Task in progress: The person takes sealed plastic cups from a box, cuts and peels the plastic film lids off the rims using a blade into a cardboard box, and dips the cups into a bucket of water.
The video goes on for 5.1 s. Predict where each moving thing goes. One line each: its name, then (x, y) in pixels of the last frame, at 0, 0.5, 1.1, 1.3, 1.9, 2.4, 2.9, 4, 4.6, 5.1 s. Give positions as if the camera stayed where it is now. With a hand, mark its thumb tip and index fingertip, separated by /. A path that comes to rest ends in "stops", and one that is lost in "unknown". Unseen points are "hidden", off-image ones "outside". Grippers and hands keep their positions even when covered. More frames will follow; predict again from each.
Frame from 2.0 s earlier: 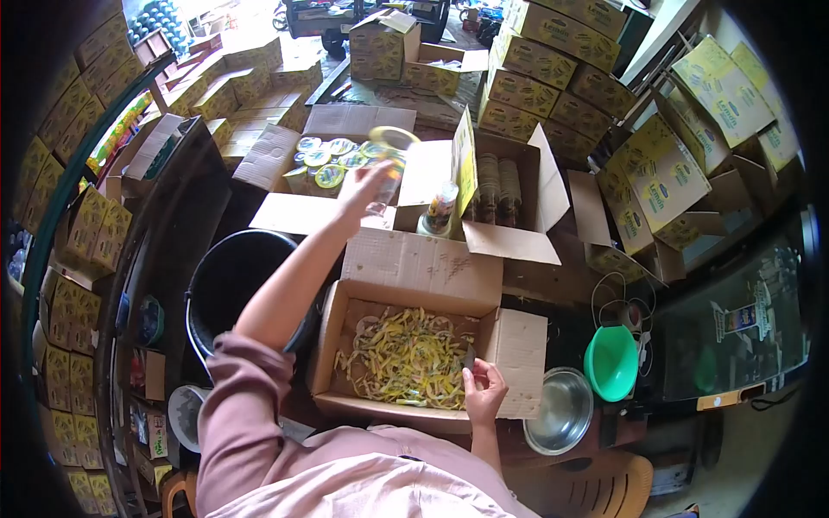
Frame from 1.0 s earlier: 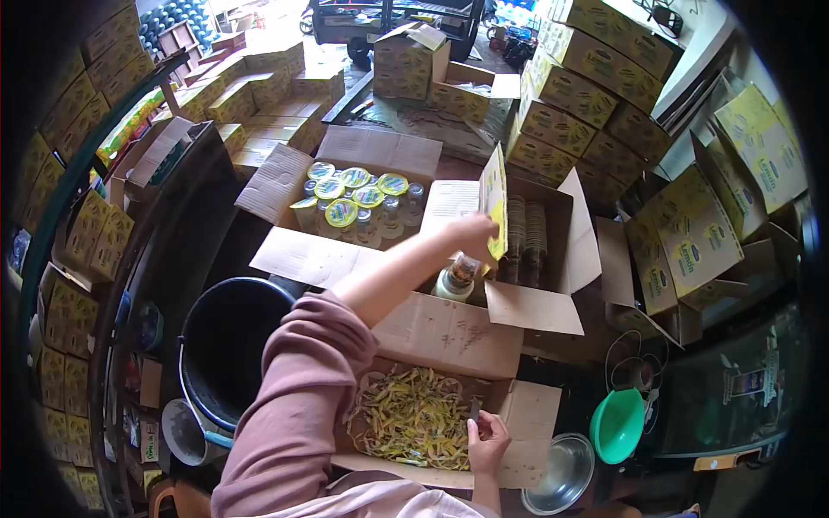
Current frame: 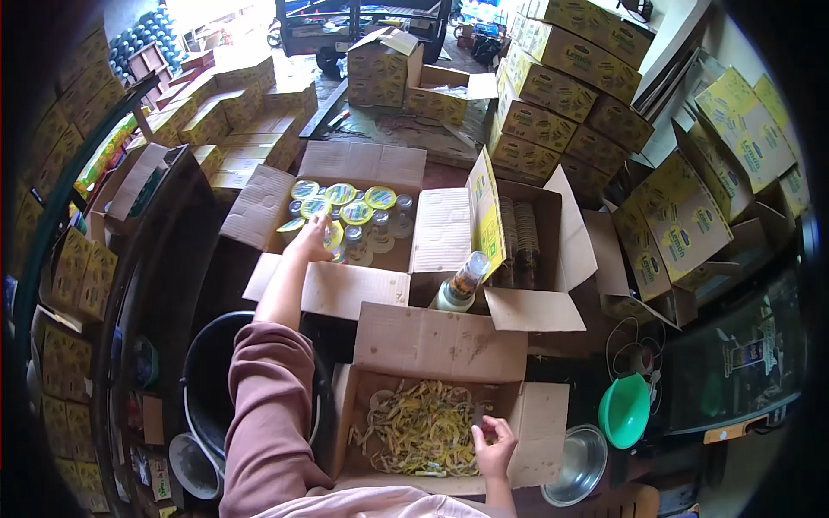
small metal blade: (478, 417) (463, 439) (287, 428) (247, 426) (226, 419) (253, 441) (244, 427) (245, 410) (294, 411) (326, 411)
clear plastic cup with yellow rim: (329, 237) (206, 341) (231, 424) (230, 430) (221, 426) (224, 421) (243, 430) (227, 428) (227, 425) (220, 417)
left hand: (331, 258)/(328, 220) (208, 338)/(154, 280) (261, 423)/(187, 379) (264, 428)/(188, 380) (258, 420)/(182, 386) (259, 420)/(180, 378) (269, 429)/(197, 374) (257, 424)/(174, 381) (255, 413)/(231, 370) (247, 409)/(247, 369)
right hand: (477, 427)/(481, 420) (447, 453)/(457, 438) (307, 449)/(298, 429) (270, 437)/(251, 423) (242, 432)/(228, 420) (279, 451)/(260, 442) (262, 431)/(246, 430) (274, 416)/(261, 413) (305, 428)/(302, 408) (333, 428)/(337, 406)

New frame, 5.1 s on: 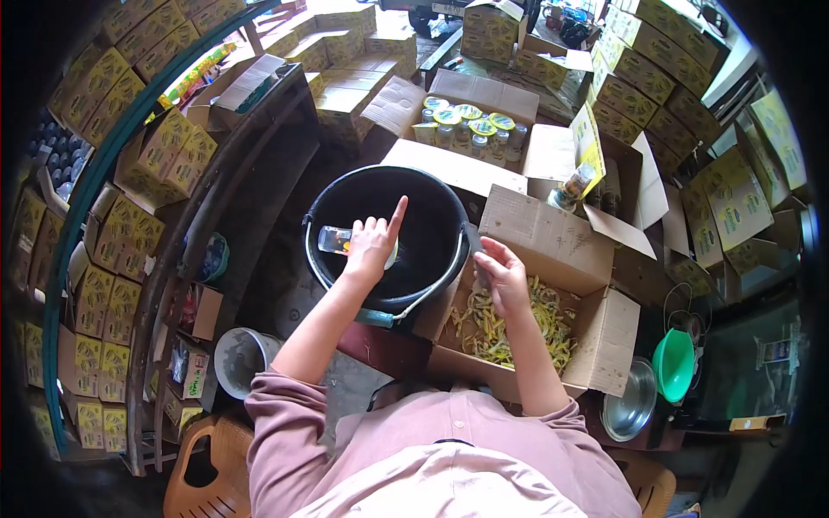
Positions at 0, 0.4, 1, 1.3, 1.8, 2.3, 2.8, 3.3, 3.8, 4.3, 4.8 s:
small metal blade: (473, 241) (544, 279) (560, 296) (554, 296) (557, 294) (556, 290) (553, 283) (448, 220) (428, 218) (466, 233) (581, 336)
clear plastic cup with yellow rim: (352, 243) (344, 189) (358, 250) (356, 271) (362, 268) (369, 244) (390, 234) (395, 230) (396, 232) (436, 243) (549, 333)
left hand: (372, 252)/(402, 197) (371, 195)/(393, 164) (375, 272)/(360, 245) (361, 293)/(346, 271) (371, 281)/(348, 264) (377, 273)/(354, 254) (402, 250)/(386, 225) (411, 249)/(382, 210) (406, 256)/(388, 216) (449, 266)/(425, 219) (547, 348)/(543, 310)
right hand: (478, 255)/(481, 239) (544, 297)/(550, 283) (559, 312)/(563, 301) (554, 312)/(559, 299) (557, 310)/(562, 298) (556, 307)/(561, 295) (550, 301)/(557, 286) (473, 236)/(468, 218) (454, 226)/(441, 217) (491, 254)/(486, 235) (597, 358)/(601, 347)

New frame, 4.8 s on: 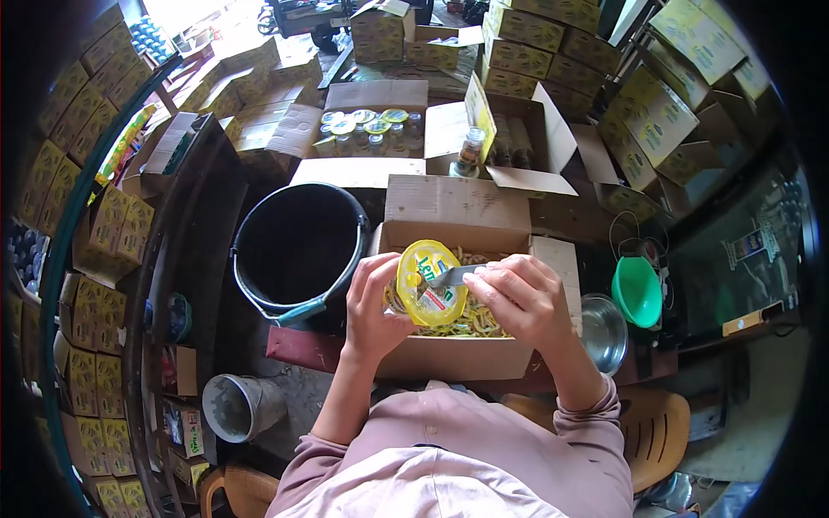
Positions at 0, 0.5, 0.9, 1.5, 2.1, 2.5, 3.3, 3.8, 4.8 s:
small metal blade: (451, 277) (496, 289) (509, 262) (500, 258) (506, 255) (519, 250) (524, 239) stops
clear plastic cup with yellow rim: (425, 284) (471, 291) (482, 279) (471, 285) (475, 269) (492, 280) (487, 282) (489, 263) (496, 266)
left hand: (436, 300)/(403, 263) (480, 313)/(460, 273) (490, 310)/(479, 264) (461, 297)/(484, 266) (491, 298)/(478, 256) (498, 318)/(502, 278) (469, 292)/(503, 273) (491, 299)/(485, 254) (488, 303)/(490, 253)
right hand: (482, 294)/(474, 281) (517, 300)/(512, 283) (519, 268)/(522, 235) (513, 264)/(512, 243) (519, 257)/(520, 228) (519, 260)/(523, 230) (521, 263)/(519, 248) (522, 255)/(519, 230) (528, 259)/(527, 231)

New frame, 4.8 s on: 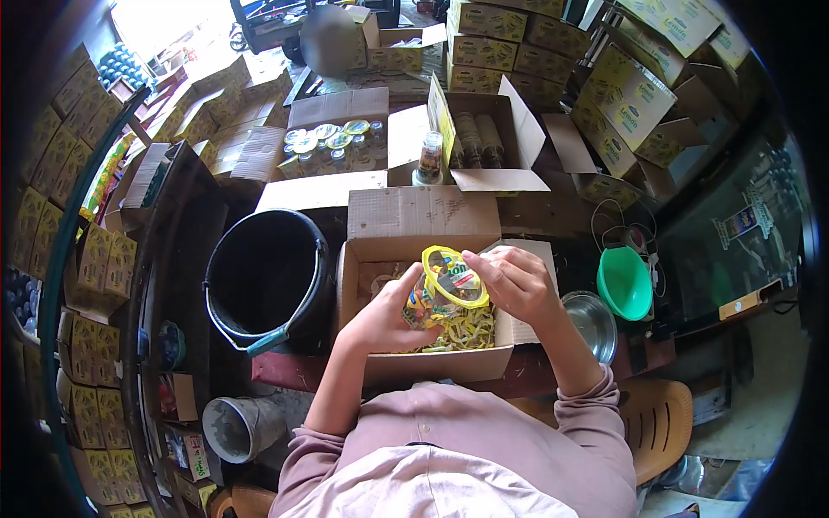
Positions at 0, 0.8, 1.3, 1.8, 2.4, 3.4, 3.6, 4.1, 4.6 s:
small metal blade: (469, 260) (469, 264) (456, 273) (461, 260) (482, 246) (466, 271) (466, 270) (476, 270) (466, 294)
clear plastic cup with yellow rim: (444, 287) (439, 294) (444, 305) (442, 306) (420, 281) (376, 242) (361, 249) (395, 251) (436, 291)
left hand: (439, 327)/(437, 273) (433, 335)/(437, 275) (432, 356)/(454, 326) (420, 360)/(451, 328) (410, 297)/(411, 252) (375, 252)/(307, 182) (375, 261)/(291, 193) (391, 270)/(311, 188) (416, 302)/(384, 179)
right hand: (478, 277)/(467, 251) (478, 279)/(472, 253) (468, 286)/(461, 261) (479, 262)/(477, 250) (511, 266)/(498, 235) (498, 280)/(489, 274) (495, 282)/(489, 272) (502, 282)/(494, 269) (470, 311)/(459, 303)

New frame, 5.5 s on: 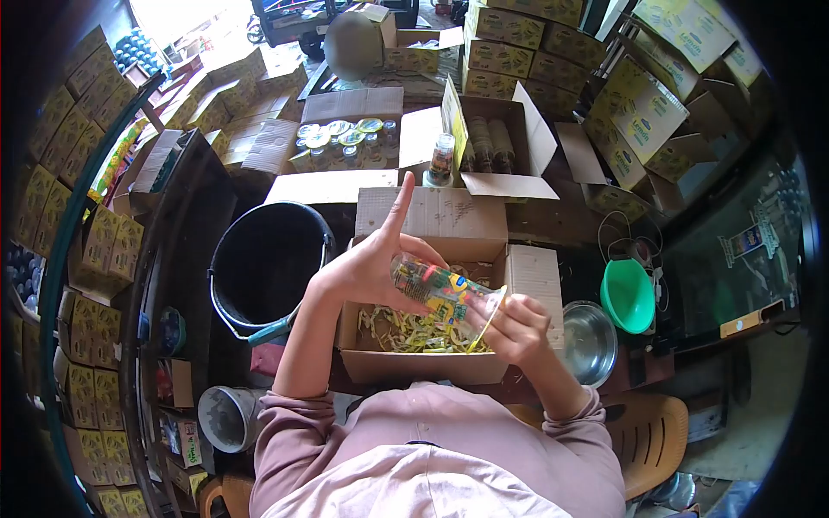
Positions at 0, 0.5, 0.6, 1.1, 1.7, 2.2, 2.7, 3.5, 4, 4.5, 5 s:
small metal blade: (477, 306) (473, 299) (465, 300) (462, 280) (462, 299) (492, 319) (507, 304) (454, 277) (438, 280) (428, 280) (428, 275)
clear plastic cup with yellow rim: (448, 294) (442, 288) (437, 282) (397, 259) (251, 278) (260, 306) (259, 258) (387, 299) (389, 293) (390, 294) (396, 304)
left hand: (426, 309)/(403, 177) (422, 301)/(401, 175) (417, 295)/(393, 173) (383, 273)/(338, 183) (242, 289)/(231, 265) (254, 320)/(241, 297) (269, 264)/(255, 246) (401, 335)/(367, 273) (409, 330)/(377, 268) (411, 328)/(383, 270) (406, 337)/(395, 278)
right hand: (478, 318)/(477, 318) (481, 320)/(469, 313) (491, 317)/(477, 307) (498, 288)/(488, 286) (493, 310)/(487, 302) (509, 333)/(507, 320) (503, 323)/(512, 307) (449, 298)/(456, 287) (435, 294)/(443, 284) (426, 295)/(432, 284) (429, 294)/(434, 282)

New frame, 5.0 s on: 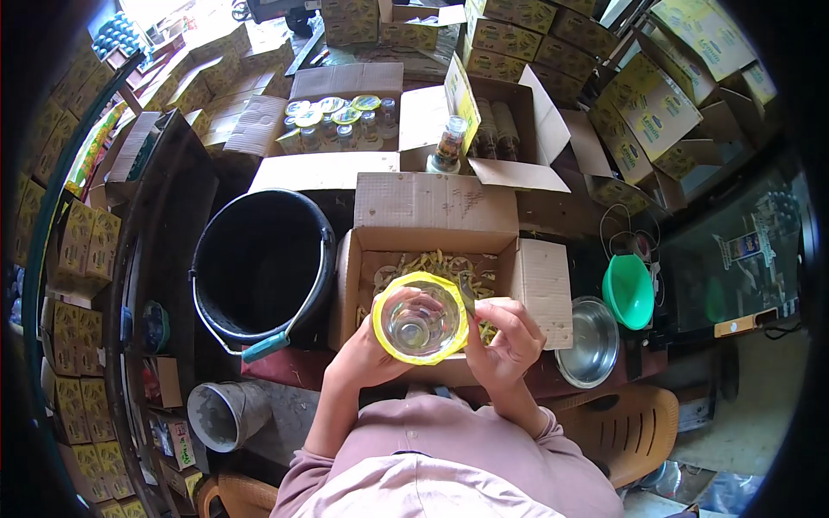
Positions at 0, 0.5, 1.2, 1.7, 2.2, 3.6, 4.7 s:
small metal blade: (466, 294) (465, 301) (472, 308) (469, 310) (469, 325) (481, 307) (479, 301)
left hand: (430, 355)/(419, 290) (434, 367)/(432, 307) (432, 365)/(438, 301) (443, 361)/(414, 291) (440, 352)/(410, 296) (447, 360)/(432, 301) (447, 363)/(438, 303)
right hand: (465, 315)/(475, 304) (471, 316)/(475, 308) (469, 317)/(479, 307) (467, 324)/(484, 313) (457, 338)/(485, 323) (467, 325)/(489, 306) (470, 316)/(484, 300)

